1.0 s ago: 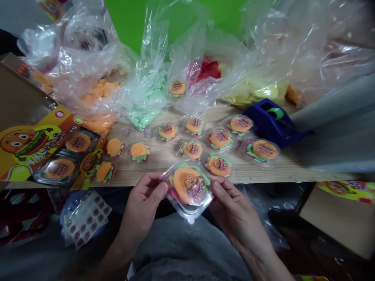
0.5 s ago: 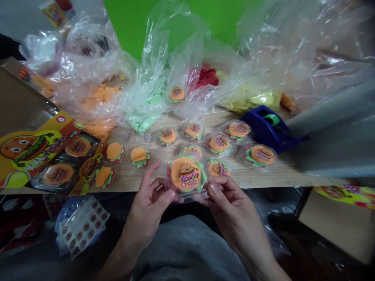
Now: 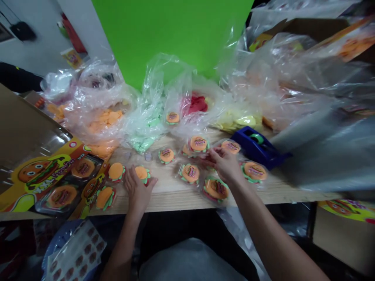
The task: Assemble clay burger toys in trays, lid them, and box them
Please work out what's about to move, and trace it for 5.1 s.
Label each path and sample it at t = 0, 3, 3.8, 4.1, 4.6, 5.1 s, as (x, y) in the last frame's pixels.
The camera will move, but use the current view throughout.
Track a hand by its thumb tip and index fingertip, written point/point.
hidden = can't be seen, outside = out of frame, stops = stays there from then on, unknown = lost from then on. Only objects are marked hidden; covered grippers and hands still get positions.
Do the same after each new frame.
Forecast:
clay burger in clear clamshell: (198, 145) (205, 142) stops
clay burger in clear clamshell: (142, 175) (180, 242) (186, 241) (180, 233) (176, 231) (175, 220)
right hand: (206, 144)/(212, 150) (194, 279)/(172, 209) (188, 218)/(179, 206) (194, 226)/(180, 201) (194, 205)/(174, 204) (203, 187)/(171, 184)

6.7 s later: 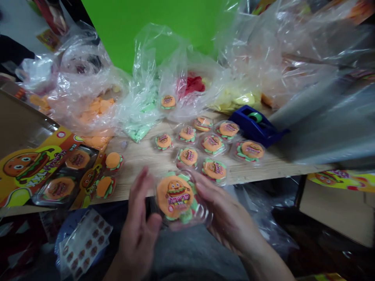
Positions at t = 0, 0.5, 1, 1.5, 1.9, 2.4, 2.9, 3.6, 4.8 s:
clay burger in clear clamshell: (177, 200) (175, 216) (175, 211) (170, 197) (171, 205) (173, 203) (169, 198) (167, 196) (173, 197)
left hand: (157, 210)/(151, 178) (149, 206)/(158, 194) (151, 200)/(161, 191) (165, 223)/(163, 199) (183, 215)/(167, 186) (191, 222)/(173, 185) (149, 229)/(125, 171) (165, 210)/(145, 180) (164, 226)/(172, 199)
right hand: (193, 181)/(179, 165) (196, 196)/(186, 185) (193, 186)/(183, 182) (188, 172)/(172, 179) (182, 185)/(169, 178) (184, 182)/(172, 178) (192, 174)/(174, 178) (180, 198)/(173, 175) (188, 187)/(178, 171)

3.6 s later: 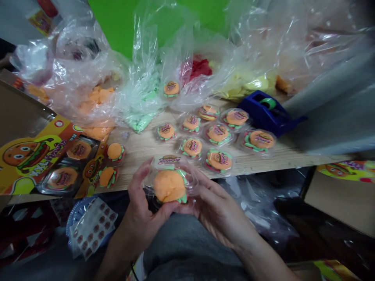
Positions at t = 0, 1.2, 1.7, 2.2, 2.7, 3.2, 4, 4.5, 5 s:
clay burger in clear clamshell: (170, 186) (176, 187) (177, 199) (181, 203) (177, 222) (177, 212) (182, 217) (181, 219) (184, 221)
left hand: (168, 200)/(147, 170) (167, 215)/(176, 189) (152, 189)/(157, 180) (164, 191)/(169, 189) (172, 198)/(176, 206) (164, 204)/(166, 204) (171, 204)/(173, 202) (174, 207)/(179, 208) (170, 206)/(171, 211)
right hand: (184, 188)/(177, 165) (193, 177)/(182, 160) (195, 187)/(184, 177) (194, 187)/(186, 188) (188, 211)/(185, 216) (191, 208)/(190, 211) (190, 203)/(185, 205) (186, 208)/(181, 207) (191, 207)/(190, 210)

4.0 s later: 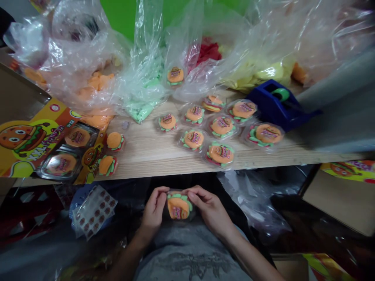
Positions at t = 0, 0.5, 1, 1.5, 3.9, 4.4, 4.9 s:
clay burger in clear clamshell: (179, 206) (178, 208) (181, 210) (179, 193) (222, 109) stops
clay burger in clear clamshell: (115, 140) (115, 140) (115, 140) (115, 140) (115, 140) (150, 148) (185, 156)
left hand: (168, 193)/(170, 192) (171, 196)/(176, 197) (168, 195)/(168, 200) (170, 177)/(171, 178) unknown
right hand: (187, 193)/(182, 195) (183, 198)/(178, 197) (189, 197)/(187, 200) (193, 188)/(191, 192) (254, 105)/(251, 99) unknown

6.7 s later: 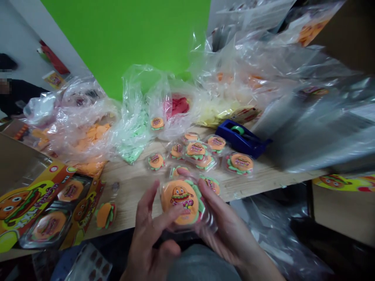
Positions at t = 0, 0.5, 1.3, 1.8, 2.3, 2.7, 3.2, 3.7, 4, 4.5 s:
clay burger in clear clamshell: (181, 204) (185, 224) (175, 230) (176, 255) (175, 257) (185, 254) (190, 267) (192, 269) (183, 249) (191, 271)
left hand: (177, 243)/(175, 205) (157, 221)/(156, 194) (150, 217)/(158, 220) (167, 241)/(171, 240) (164, 236)/(170, 243) (172, 240)/(172, 240) (176, 241)/(181, 248) (179, 240)/(179, 251) (167, 234)/(169, 237) (177, 246)/(177, 253)
right hand: (198, 181)/(178, 169) (206, 195)/(181, 182) (191, 217)/(174, 214) (186, 248)/(188, 253) (180, 246)/(179, 247) (189, 237)/(193, 243) (187, 247)/(186, 251) (187, 242)/(193, 252) (191, 232)/(192, 237) (181, 250)/(180, 256)

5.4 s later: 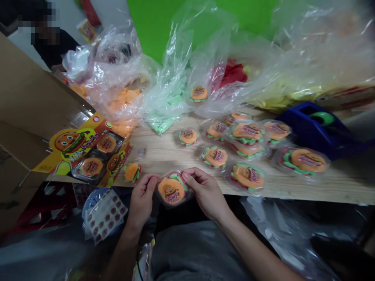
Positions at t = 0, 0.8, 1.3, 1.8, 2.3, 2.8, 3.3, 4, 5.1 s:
clay burger in clear clamshell: (172, 190) (171, 152) stops
clay burger in clear clamshell: (133, 173) (157, 183) (197, 190) (197, 210) (207, 192) (214, 195) (214, 203) (194, 230) (207, 229)
left hand: (157, 176)/(159, 179) (171, 190)/(143, 163) (207, 213)/(183, 167) (183, 148)/(190, 146) (209, 218)/(208, 179) (203, 227)/(218, 202) (177, 190)/(185, 179) (196, 215)/(203, 222) (193, 210)/(191, 213)
right hand: (183, 174)/(182, 177) (182, 177)/(174, 164) (218, 174)/(196, 168) (211, 184)/(189, 182) (243, 168)/(200, 160) (238, 182)/(217, 159) (244, 186)/(226, 177) (206, 234)/(207, 233) (226, 227)/(226, 234)

